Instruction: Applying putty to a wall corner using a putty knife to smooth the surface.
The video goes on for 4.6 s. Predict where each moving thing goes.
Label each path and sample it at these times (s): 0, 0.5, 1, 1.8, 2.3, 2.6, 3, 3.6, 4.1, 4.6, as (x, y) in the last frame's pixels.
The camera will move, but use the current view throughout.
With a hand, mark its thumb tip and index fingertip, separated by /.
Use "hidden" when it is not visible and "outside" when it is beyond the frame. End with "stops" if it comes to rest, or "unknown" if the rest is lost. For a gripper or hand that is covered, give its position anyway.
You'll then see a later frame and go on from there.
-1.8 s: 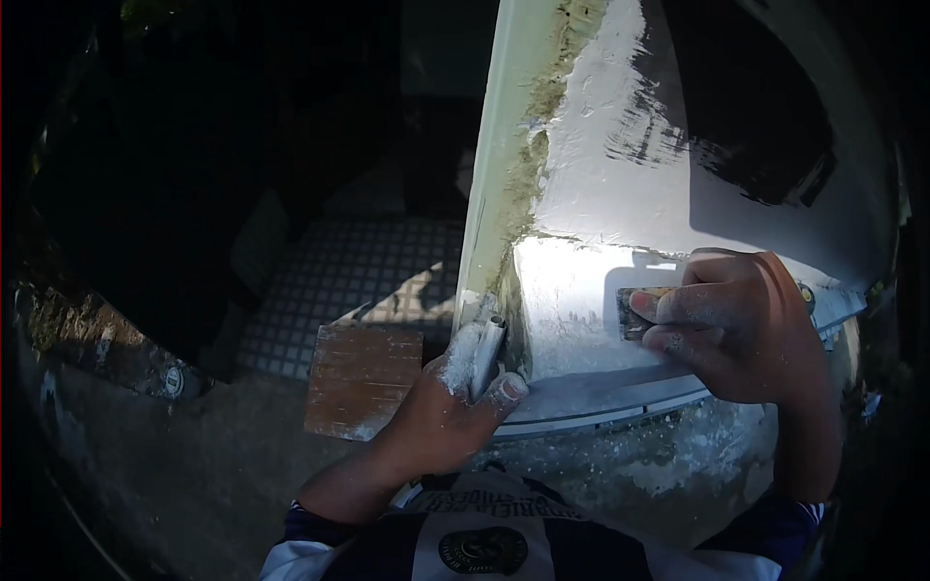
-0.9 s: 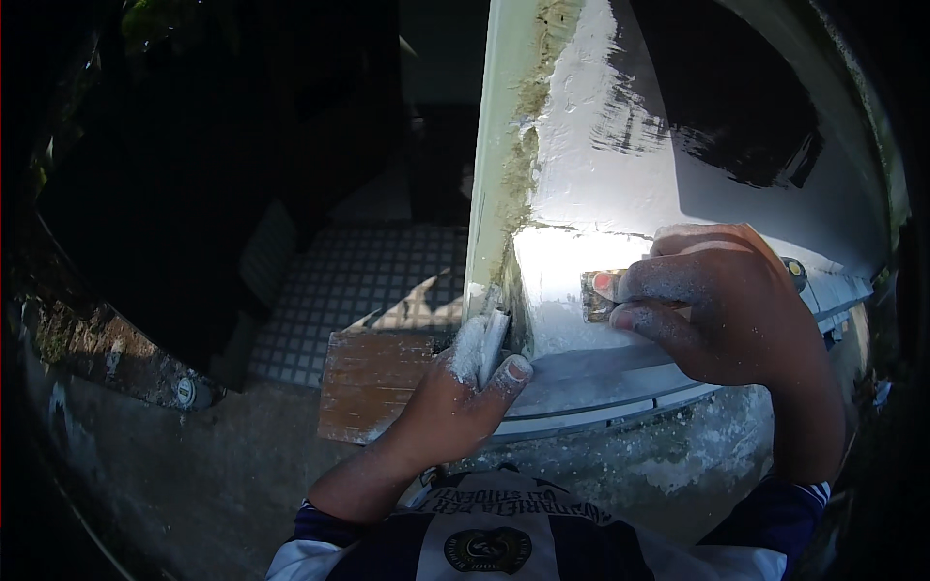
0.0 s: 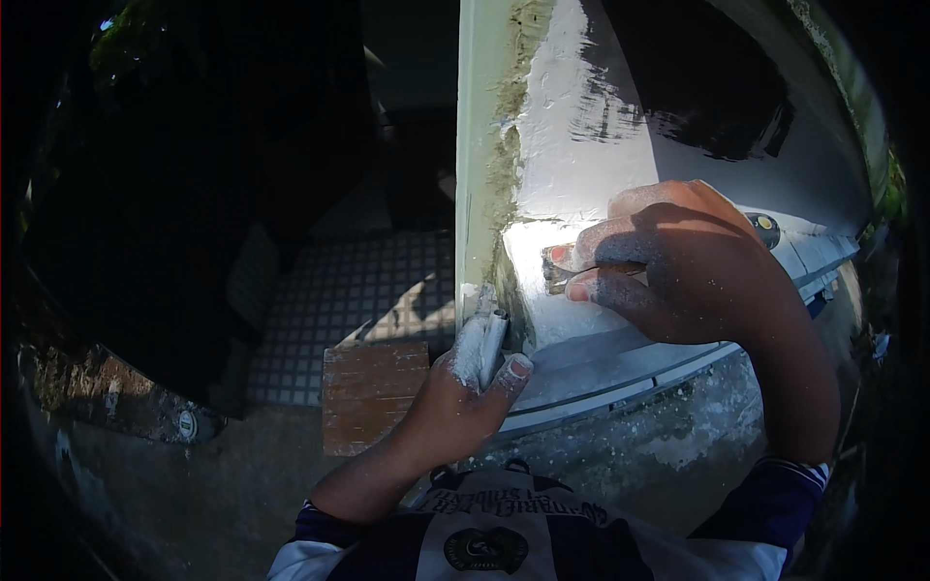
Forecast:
putty knife with black and yellow handle: (584, 272) (593, 263) (593, 261) (598, 260) (588, 262) (590, 270) (617, 258) (597, 273) (664, 283) (640, 268)
right hand: (599, 297)/(608, 267) (607, 287)/(610, 261) (614, 287)/(615, 258) (613, 281)/(614, 257) (604, 282)/(605, 257) (602, 285)/(596, 258) (616, 286)/(612, 260) (614, 293)/(613, 273) (681, 301)/(676, 276) (661, 284)/(659, 270)

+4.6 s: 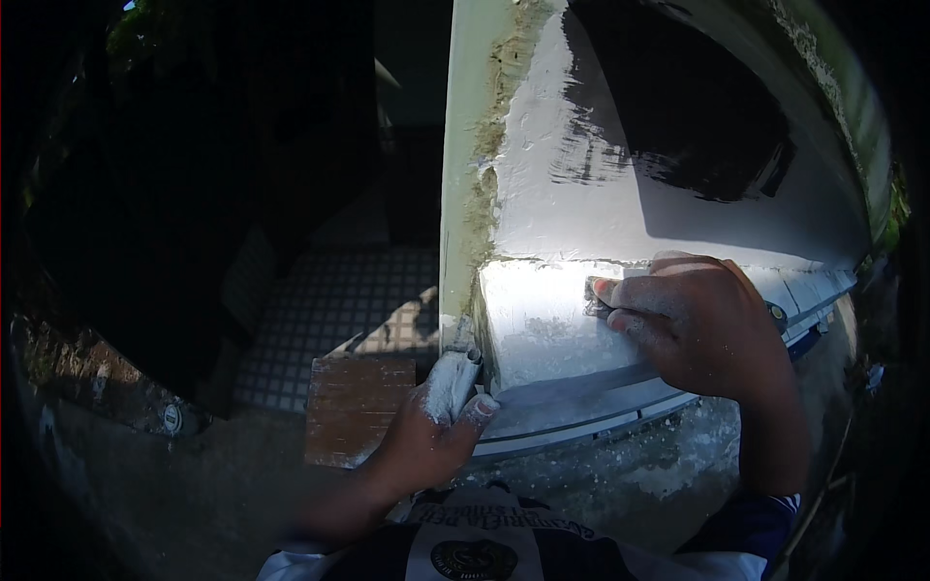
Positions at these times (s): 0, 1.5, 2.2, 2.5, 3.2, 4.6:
putty knife with black and yellow handle: (613, 306) (597, 298) (596, 293) (621, 287) (578, 302) (614, 301)
left hand: (487, 410)/(474, 361) (478, 409)/(459, 362) (483, 410)/(464, 359) (484, 409)/(463, 358) (477, 407)/(453, 362) (477, 401)/(469, 371)
right hand: (634, 324)/(633, 309) (624, 315)/(620, 298) (617, 310)/(625, 298) (627, 309)/(635, 296) (599, 322)/(600, 302) (628, 316)/(629, 298)

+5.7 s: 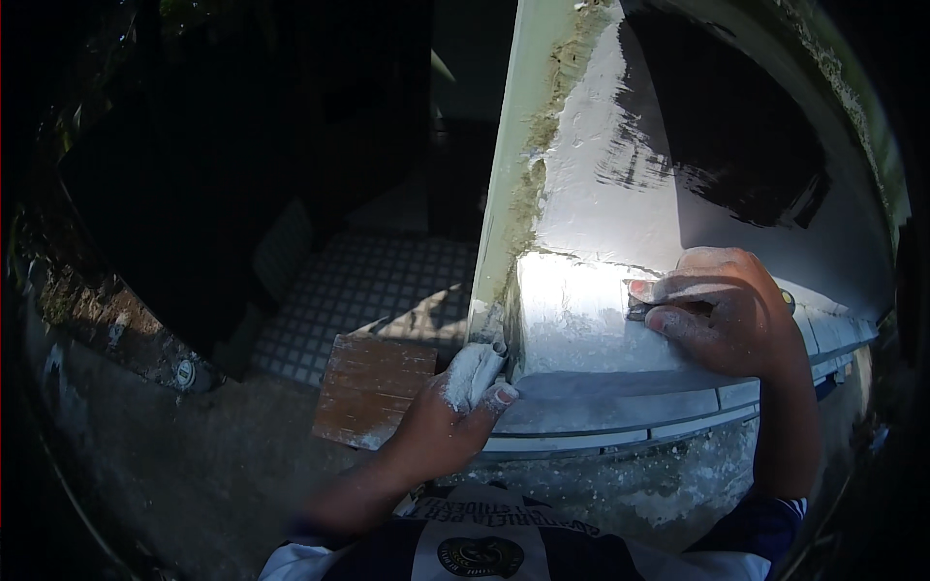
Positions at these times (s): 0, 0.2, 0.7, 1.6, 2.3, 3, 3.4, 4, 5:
putty knife with black and yellow handle: (657, 305) (589, 296) (573, 289) (633, 310) (589, 301) (594, 302) (562, 302) (589, 333) (690, 363)
right hand: (653, 324)/(653, 308) (599, 318)/(607, 298) (597, 315)/(602, 292) (635, 330)/(629, 299) (616, 322)/(615, 304) (611, 325)/(618, 305) (571, 327)/(575, 301) (608, 360)/(619, 338) (684, 385)/(694, 341)

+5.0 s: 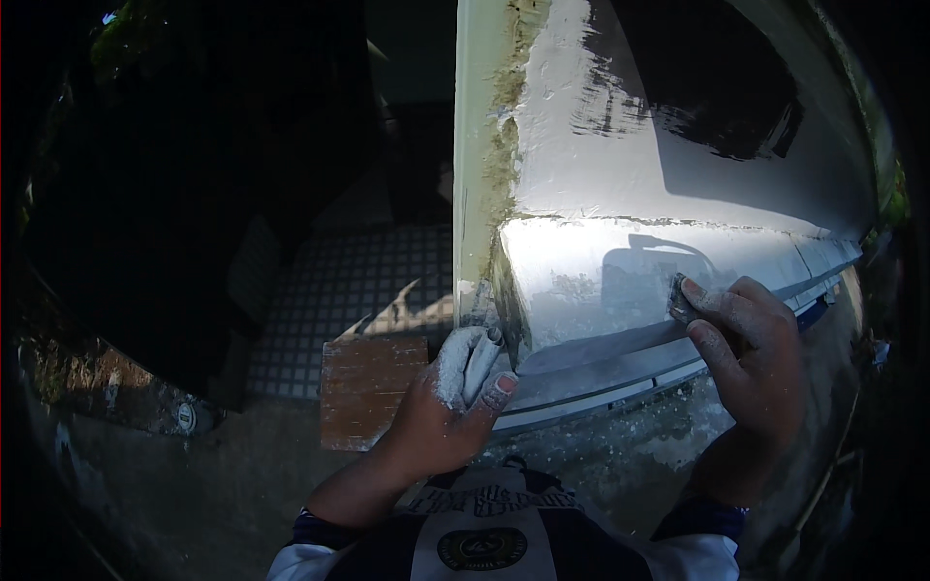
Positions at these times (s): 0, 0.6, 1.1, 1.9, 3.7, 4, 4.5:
putty knife with black and yellow handle: (700, 311) (737, 308) (715, 328) stops
rolled piece of white sandpaper: (481, 363) (524, 295) (692, 263) (682, 245) (605, 285) (681, 273) (646, 263)
left hand: (509, 382)/(498, 343) (519, 347)/(511, 261) (662, 300)/(680, 250) (662, 272)/(655, 251) (593, 304)/(613, 254) (661, 284)/(675, 247) (625, 286)/(639, 248)
right hand: (698, 333)/(700, 287) (719, 332)/(737, 305) (697, 345)/(717, 304) (700, 346)/(720, 303) (701, 347)/(719, 302) (699, 348)/(712, 303) (706, 343)/(721, 297)

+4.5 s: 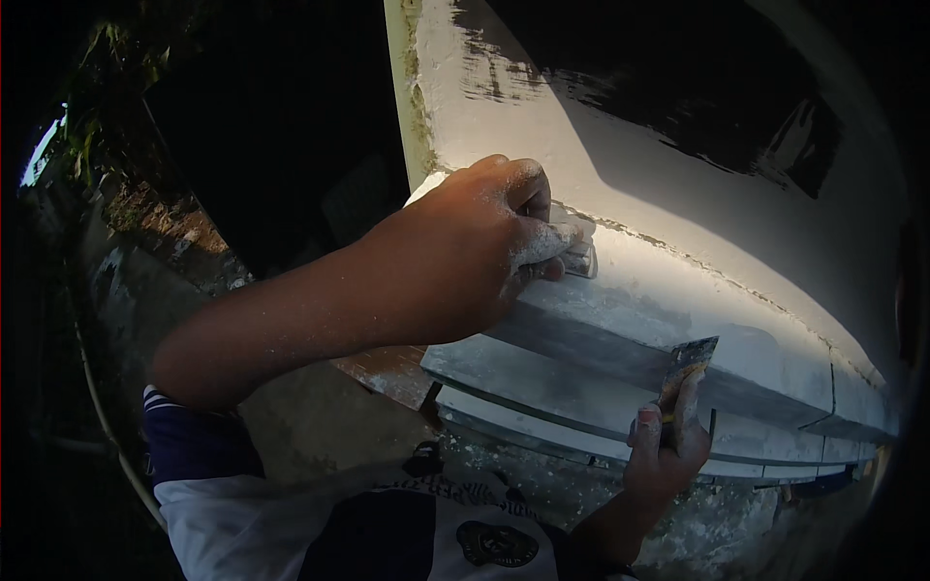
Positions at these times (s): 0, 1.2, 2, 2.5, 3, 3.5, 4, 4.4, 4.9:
putty knife with black and yellow handle: (673, 395) (674, 393) (703, 407) (695, 408) (701, 411) (699, 409) (694, 408) (685, 412) (679, 417)
rolled piece of white sandpaper: (571, 259) (548, 262) (679, 314) (441, 241) (570, 274) (647, 298) (601, 273) (595, 287) (671, 307)
left hand: (534, 271)/(568, 241) (521, 274)/(550, 242) (625, 310)/(642, 278) (436, 263)/(462, 220) (528, 284)/(567, 249) (604, 309)/(635, 278) (580, 282)/(602, 246) (579, 297)/(594, 260) (649, 312)/(662, 278)
right hand: (652, 410)/(695, 367) (645, 411)/(685, 371) (680, 418)/(722, 382) (667, 421)/(708, 378) (680, 421)/(719, 380) (670, 421)/(715, 380) (669, 421)/(704, 381) (661, 427)/(699, 388) (656, 437)/(694, 397)

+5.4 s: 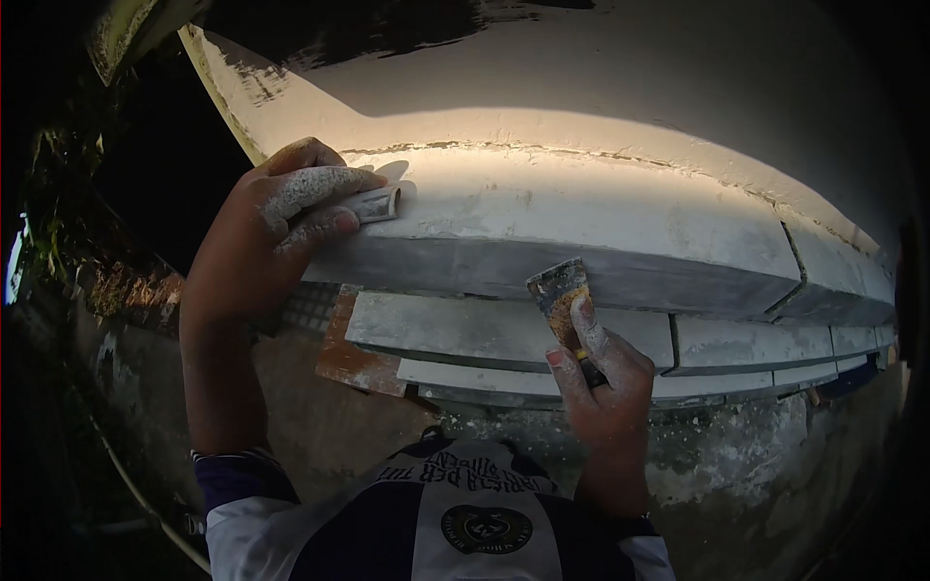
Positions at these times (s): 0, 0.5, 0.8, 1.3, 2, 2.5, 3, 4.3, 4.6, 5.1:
putty knife with black and yellow handle: (573, 330) (581, 331) (576, 340) (573, 373) (471, 397) (467, 391) (463, 406) (452, 401) (454, 402) (470, 400)
rolled piece of white sandpaper: (366, 206) (398, 250) (427, 345) (426, 366) (418, 389) (446, 388) (446, 396) (447, 376) (451, 376) (464, 375)
left hand: (354, 221)/(371, 180) (402, 281)/(387, 225) (437, 366)/(422, 329) (437, 371)/(435, 359) (416, 404)/(423, 383) (448, 392)/(456, 395) (451, 391)/(458, 399) (451, 378)/(452, 393) (454, 379)/(456, 396) (463, 378)/(470, 397)
right hand: (550, 356)/(572, 300) (557, 356)/(584, 300) (552, 367)/(577, 310) (550, 393)/(594, 341) (461, 399)/(490, 376) (459, 390)/(494, 366) (459, 402)/(491, 375) (461, 389)/(491, 377) (462, 389)/(494, 377) (472, 393)/(503, 379)

